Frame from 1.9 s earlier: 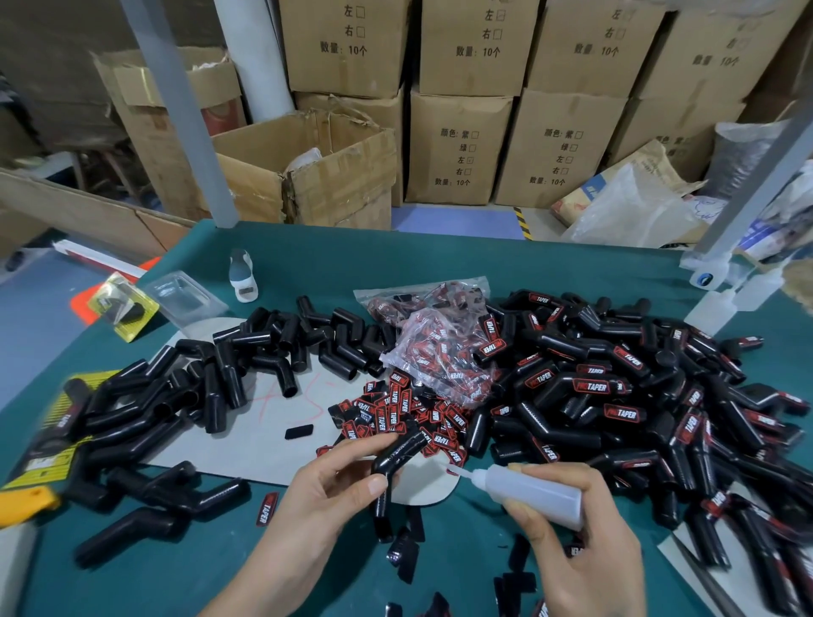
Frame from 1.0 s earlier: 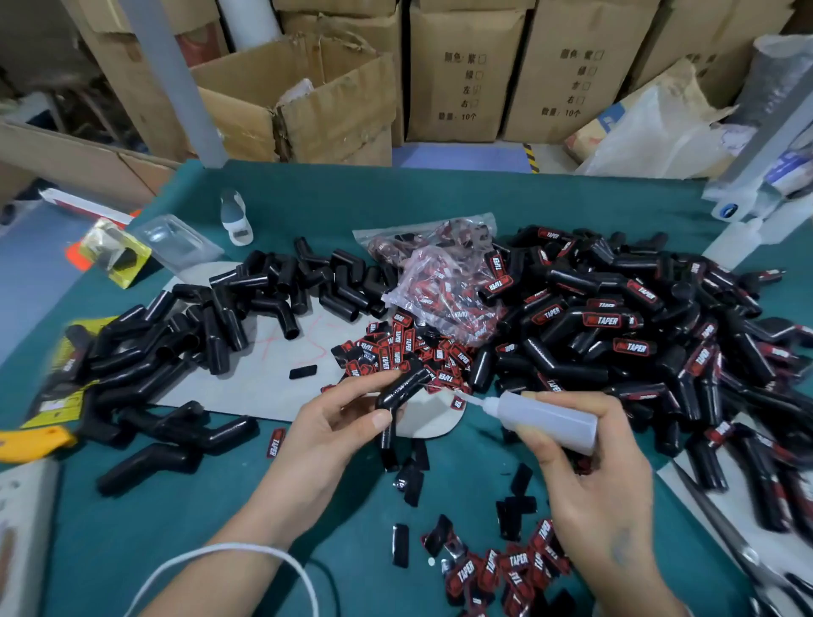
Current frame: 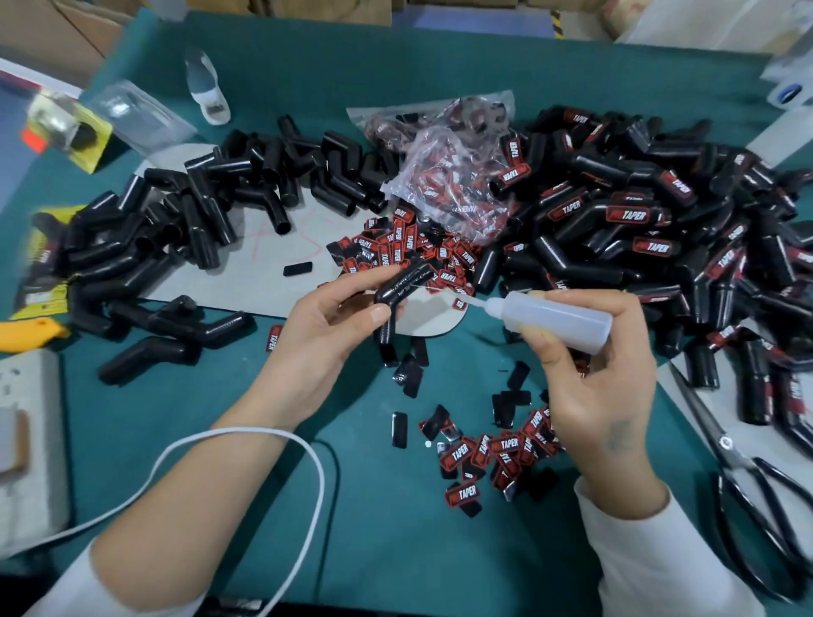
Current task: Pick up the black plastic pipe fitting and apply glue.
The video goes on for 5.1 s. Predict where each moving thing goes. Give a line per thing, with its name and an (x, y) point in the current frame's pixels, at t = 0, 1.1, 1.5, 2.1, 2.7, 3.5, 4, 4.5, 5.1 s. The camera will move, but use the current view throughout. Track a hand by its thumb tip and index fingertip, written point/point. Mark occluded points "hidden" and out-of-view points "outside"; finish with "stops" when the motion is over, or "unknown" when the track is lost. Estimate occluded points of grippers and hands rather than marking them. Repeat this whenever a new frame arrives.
black angled plastic pipe fitting: (391, 293) (391, 290) (386, 290) (390, 314) (414, 272) (395, 263) stops
white squeeze glue bottle: (553, 321) (538, 310) (562, 305) (551, 315) (575, 308) (535, 348) (530, 350) (538, 345) (537, 345)
left hand: (386, 313)/(393, 272) (385, 305)/(393, 269) (382, 308)/(384, 257) (408, 332)/(375, 272) (377, 298)/(388, 297) (350, 297)/(370, 287) (356, 295)/(371, 295) (355, 298)/(370, 279) (355, 300)/(371, 287)
right hand: (535, 319)/(566, 293) (523, 307)/(551, 273) (546, 303)/(576, 276) (565, 298)/(554, 290) (552, 310)/(591, 282) (506, 347)/(545, 319) (501, 348)/(535, 324) (511, 343)/(545, 319) (513, 346)/(544, 317)

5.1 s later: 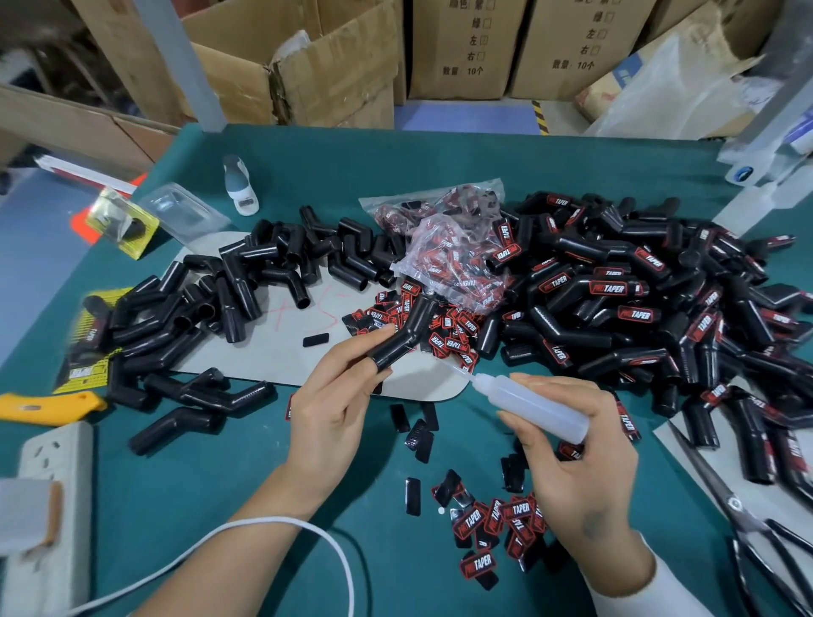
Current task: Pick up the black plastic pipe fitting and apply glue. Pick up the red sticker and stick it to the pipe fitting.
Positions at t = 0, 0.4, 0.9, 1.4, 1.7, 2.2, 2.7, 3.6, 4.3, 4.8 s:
black angled plastic pipe fitting: (409, 336) (411, 336) (410, 336) (400, 331) (385, 329) (396, 338) (406, 328) (374, 341) (386, 359) (381, 380)
white squeeze glue bottle: (535, 408) (529, 414) (526, 417) (551, 385) (508, 365) (507, 350) (512, 357) stops
left hand: (369, 369)/(383, 356) (368, 369)/(382, 350) (368, 371)/(386, 356) (373, 354)/(384, 343) (347, 344)/(363, 327) (354, 344)/(375, 332) (364, 336)/(382, 329) (338, 316)/(348, 319) (359, 332)/(375, 330) (365, 342)/(382, 337)
right hand: (512, 410)/(538, 384) (504, 418)/(530, 389) (501, 419)/(527, 392) (529, 386)/(559, 369) (496, 374)/(509, 345) (495, 361)/(519, 337) (501, 371)/(525, 335) (473, 397)/(450, 335) (477, 378)/(442, 345) (455, 390)/(462, 363)

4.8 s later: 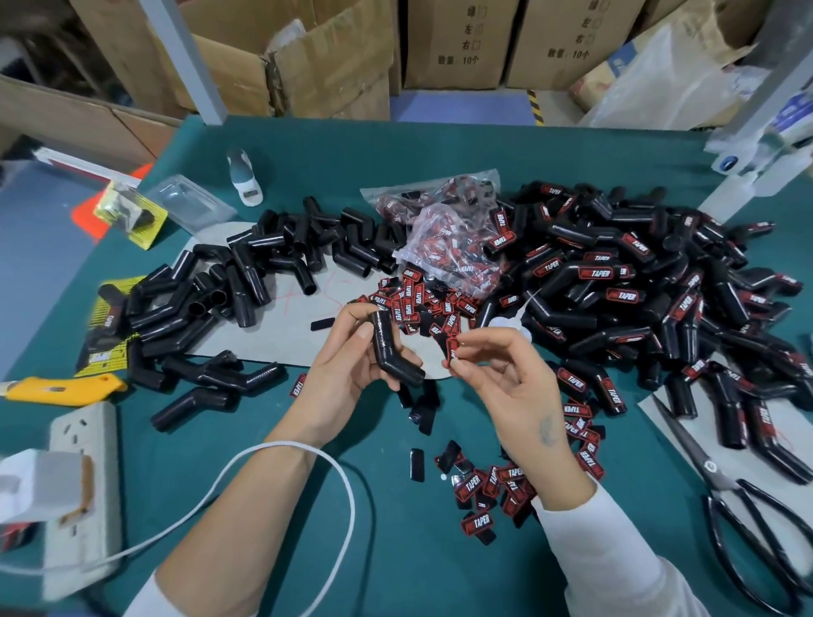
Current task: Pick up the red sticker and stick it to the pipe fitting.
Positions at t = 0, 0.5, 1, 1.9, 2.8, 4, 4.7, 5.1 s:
black angled plastic pipe fitting: (387, 357) (390, 363) (391, 362) (398, 348) (376, 312) (405, 344) (414, 350) (416, 352)
red TAPER sticker: (452, 346) (440, 365) (433, 374) (432, 370) (450, 360) (442, 370) (433, 376) (430, 377)
left hand: (372, 324)/(388, 319) (380, 325)/(394, 316) (390, 326)/(393, 331) (387, 337)/(403, 325) (388, 353)/(390, 294) (409, 349)/(376, 271) (416, 366)/(405, 287) (415, 367)/(409, 291)
right hand: (456, 366)/(463, 339) (452, 372)/(446, 358) (466, 401)/(452, 382) (453, 380)/(454, 379) (450, 364)/(449, 353) (444, 373)/(446, 369) (434, 379)/(443, 377) (436, 379)/(441, 377)

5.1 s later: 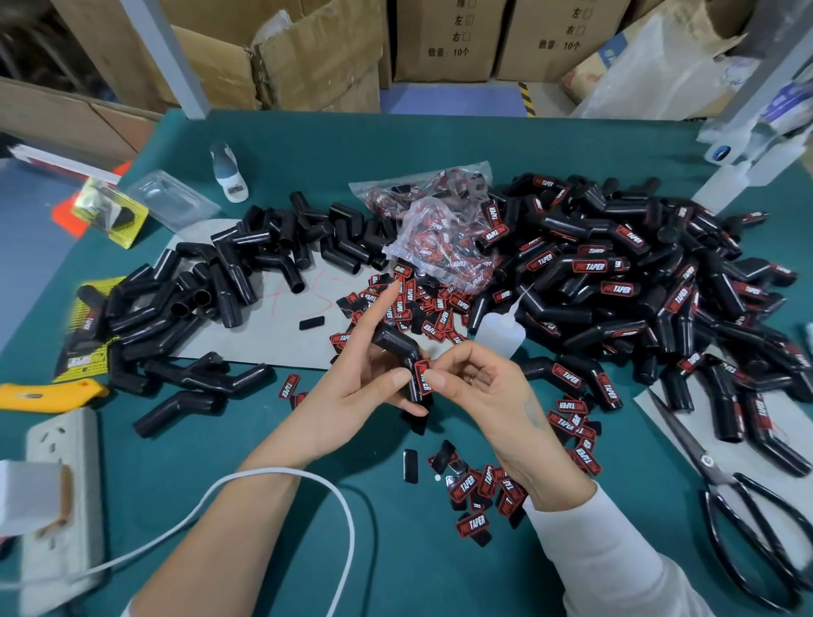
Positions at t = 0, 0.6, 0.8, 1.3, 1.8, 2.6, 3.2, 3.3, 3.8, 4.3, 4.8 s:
black angled plastic pipe fitting: (406, 351) (407, 349) (407, 349) (408, 349) (408, 348) (396, 333) (388, 338) (395, 342) (398, 346) (396, 349) (401, 361)
red TAPER sticker: (422, 377) (421, 374) (421, 375) (422, 373) (422, 372) (415, 356) (414, 351) (421, 354) (424, 355) (423, 358) (428, 370)
left hand: (407, 366)/(399, 288) (407, 365)/(400, 287) (408, 364)/(400, 285) (415, 365)/(396, 285) (413, 367)/(398, 288) (407, 351)/(362, 274) (407, 350)/(359, 283) (412, 352)/(363, 287) (414, 354)/(408, 323) (414, 362)/(413, 330) (427, 370)/(428, 337)
right hand: (428, 379)/(433, 376) (424, 379)/(434, 376) (423, 378)/(433, 375) (424, 376)/(432, 376) (424, 375)/(432, 375) (437, 358)/(447, 361) (423, 375)/(416, 359) (426, 374)/(420, 360) (427, 364)/(432, 361) (459, 350)/(460, 355) (438, 362)/(437, 357)

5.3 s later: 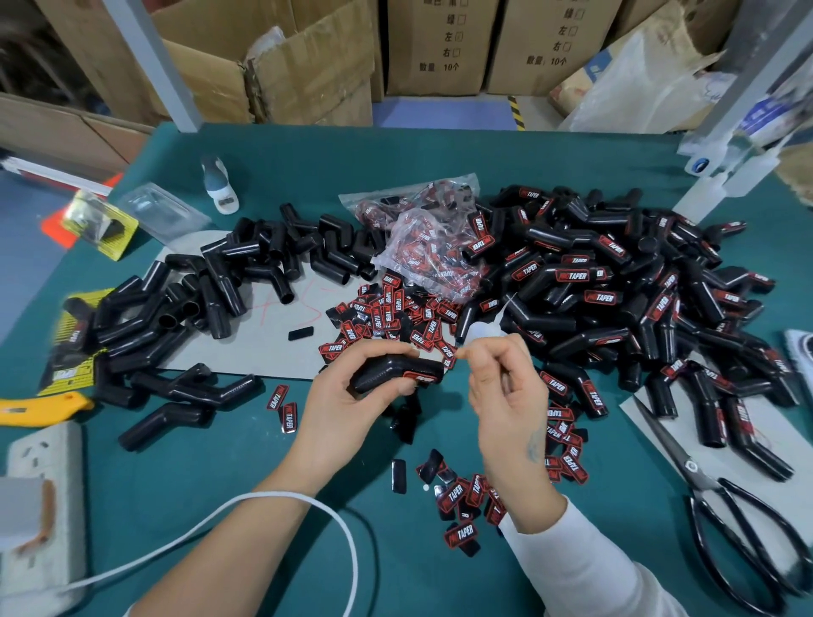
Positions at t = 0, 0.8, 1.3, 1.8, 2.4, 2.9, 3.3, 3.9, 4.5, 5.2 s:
black angled plastic pipe fitting: (391, 365) (384, 366) (379, 350) (391, 358) (388, 359) (383, 362) (385, 375) (388, 376) (395, 373) (381, 354)
red TAPER sticker: (419, 377) (408, 366) (402, 359) (412, 366) (411, 366) (409, 368) hidden hidden (424, 379) (404, 361)
left hand: (411, 379)/(408, 348) (408, 373)/(409, 343) (393, 362)/(391, 332) (405, 371)/(401, 341) (403, 367)/(398, 344) (401, 373)/(399, 347) (417, 382)/(415, 355) (415, 384)/(418, 358) (415, 383)/(415, 357) (397, 366)/(394, 341)
right hand: (475, 344)/(458, 354) (410, 361)/(408, 362) (440, 356)/(432, 362) (421, 371)/(419, 371) (420, 371)/(416, 370) (432, 365)/(447, 360) (419, 374)/(418, 370) (416, 374)/(418, 367) (446, 356)/(439, 358) (446, 352)/(441, 362)

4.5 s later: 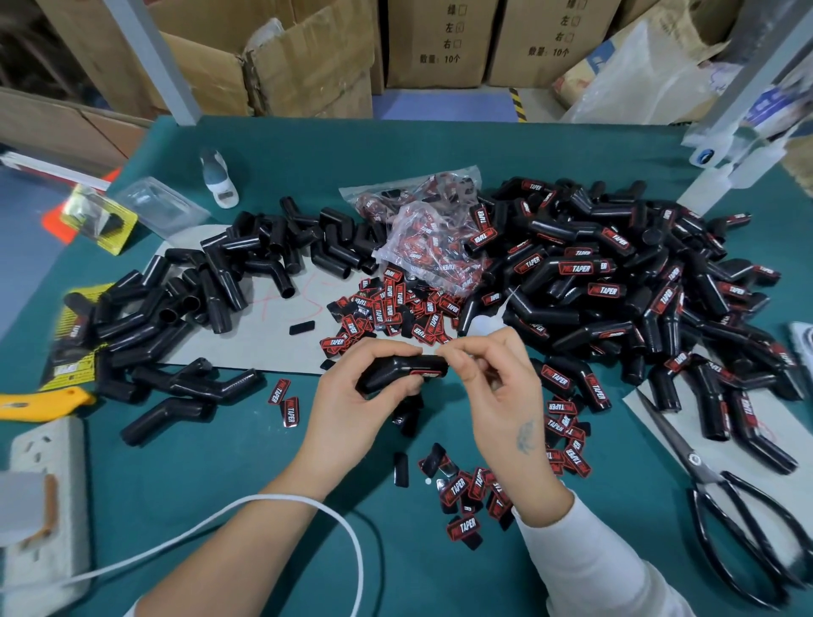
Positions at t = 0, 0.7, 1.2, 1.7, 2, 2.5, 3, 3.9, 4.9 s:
black angled plastic pipe fitting: (396, 366) (382, 347) (387, 353) (386, 353) (387, 353) (388, 354) (388, 352) (388, 352) (395, 352)
red TAPER sticker: (426, 373) (406, 355) (410, 360) (409, 361) (411, 360) (411, 361) stops
left hand: (417, 377)/(417, 350) (399, 359)/(396, 334) (404, 363)/(401, 337) (400, 357)/(399, 338) (404, 360)/(400, 339) (403, 362)/(400, 338) (404, 363)/(400, 338) (402, 359)/(405, 334) (400, 364)/(407, 345)
right hand: (448, 349)/(441, 351) (448, 345)/(443, 355) (424, 360)/(423, 365) (425, 364)/(422, 366) (427, 365)/(423, 366) (427, 365)/(423, 363) (427, 365)/(423, 362) (423, 363)/(421, 360) (422, 365)/(414, 362)

